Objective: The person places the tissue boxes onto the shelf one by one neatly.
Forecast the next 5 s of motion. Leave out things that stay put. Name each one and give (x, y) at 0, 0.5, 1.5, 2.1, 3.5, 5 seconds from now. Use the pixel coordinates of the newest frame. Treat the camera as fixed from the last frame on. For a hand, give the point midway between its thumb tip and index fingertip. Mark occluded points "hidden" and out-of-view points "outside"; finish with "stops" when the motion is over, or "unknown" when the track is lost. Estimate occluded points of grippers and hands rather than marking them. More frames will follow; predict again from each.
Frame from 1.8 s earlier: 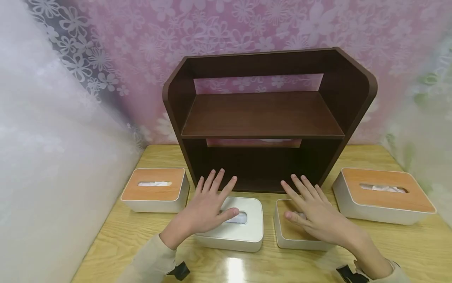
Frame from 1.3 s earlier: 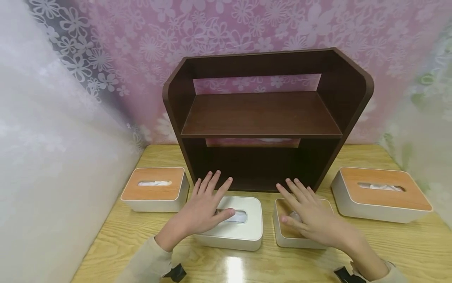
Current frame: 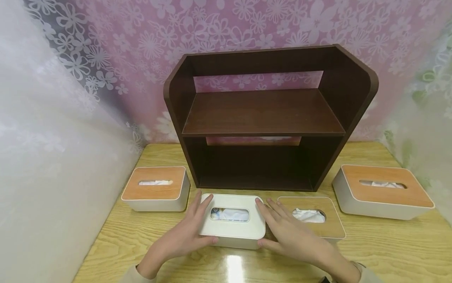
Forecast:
cream tissue box: (232, 220) (228, 218) (227, 215) (227, 199) (229, 183) (229, 177)
left hand: (221, 214) (215, 213) (209, 213) (211, 197) (214, 183) (209, 186)
right hand: (260, 219) (256, 220) (258, 212) (260, 196) (259, 182) (262, 188)

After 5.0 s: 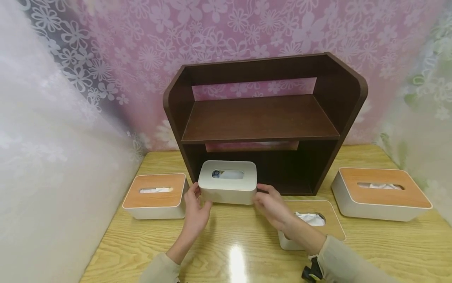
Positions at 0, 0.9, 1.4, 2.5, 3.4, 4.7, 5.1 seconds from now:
cream tissue box: (227, 182) (227, 174) (228, 170) stops
small white tissue box with bamboo lid: (309, 224) (309, 224) (309, 224) (309, 224) (309, 224) (303, 218) (301, 218)
left hand: (208, 191) (211, 186) (213, 184) (216, 184) (259, 200) (282, 214) (281, 213)
right hand: (260, 192) (261, 184) (259, 181) (261, 181) (316, 190) (328, 216) (326, 215)

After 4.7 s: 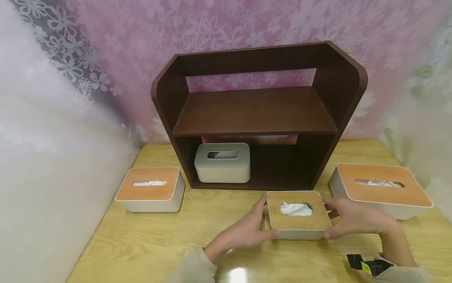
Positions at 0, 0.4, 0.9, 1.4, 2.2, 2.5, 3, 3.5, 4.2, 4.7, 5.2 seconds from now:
small white tissue box with bamboo lid: (298, 214) (296, 213) (292, 209) (291, 208) (286, 198) (279, 192) (278, 188) (279, 184) (278, 177) (276, 171) (276, 166)
left hand: (277, 209) (276, 209) (272, 205) (272, 204) (266, 195) (261, 191) (260, 193) (262, 193) (261, 191) (262, 186) (264, 183)
right hand: (324, 212) (322, 210) (320, 207) (319, 208) (311, 199) (303, 193) (304, 191) (304, 188) (304, 184) (306, 179) (306, 177)

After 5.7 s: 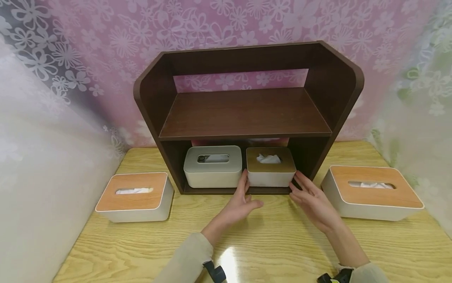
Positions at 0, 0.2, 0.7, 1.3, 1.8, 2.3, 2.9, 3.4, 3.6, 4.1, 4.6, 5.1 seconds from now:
right hand: (299, 180) (299, 180) (301, 180) (299, 183) (284, 190) (251, 198) (213, 205) (184, 207) (182, 206) (174, 207) (166, 200) (166, 204)

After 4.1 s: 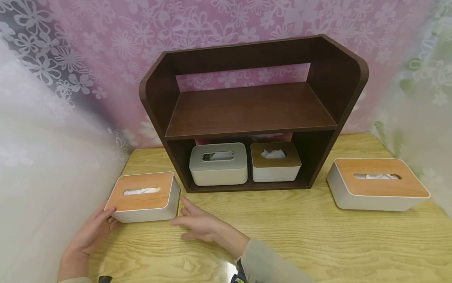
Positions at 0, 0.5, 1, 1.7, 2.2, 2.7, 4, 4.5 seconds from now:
white tissue box with orange wooden lid: (143, 197) (142, 196) (142, 197) (136, 197) (130, 195) (131, 187) (192, 144) (201, 132)
left hand: (122, 200) (121, 201) (124, 205) (120, 208) (109, 211) (105, 209) (160, 163) (168, 151)
right hand: (181, 206) (173, 199) (173, 203) (172, 206) (173, 206) (182, 200) (245, 158) (254, 146)

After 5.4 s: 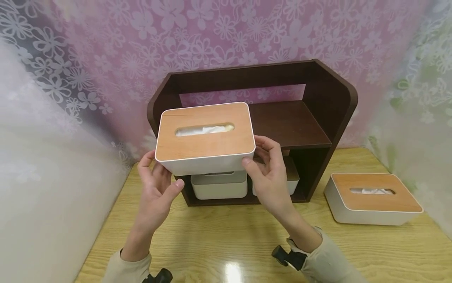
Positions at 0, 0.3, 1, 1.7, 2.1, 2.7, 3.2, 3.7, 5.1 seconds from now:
white tissue box with orange wooden lid: (205, 138) (206, 136) (207, 131) (208, 124) (207, 120) (206, 116) (206, 114) stops
left hand: (175, 167) (177, 160) (179, 161) (181, 157) (183, 150) (183, 140) (185, 136) (189, 141) (289, 205)
right hand: (253, 148) (253, 144) (254, 146) (251, 140) (249, 136) (248, 128) (247, 125) (247, 127) (317, 172)

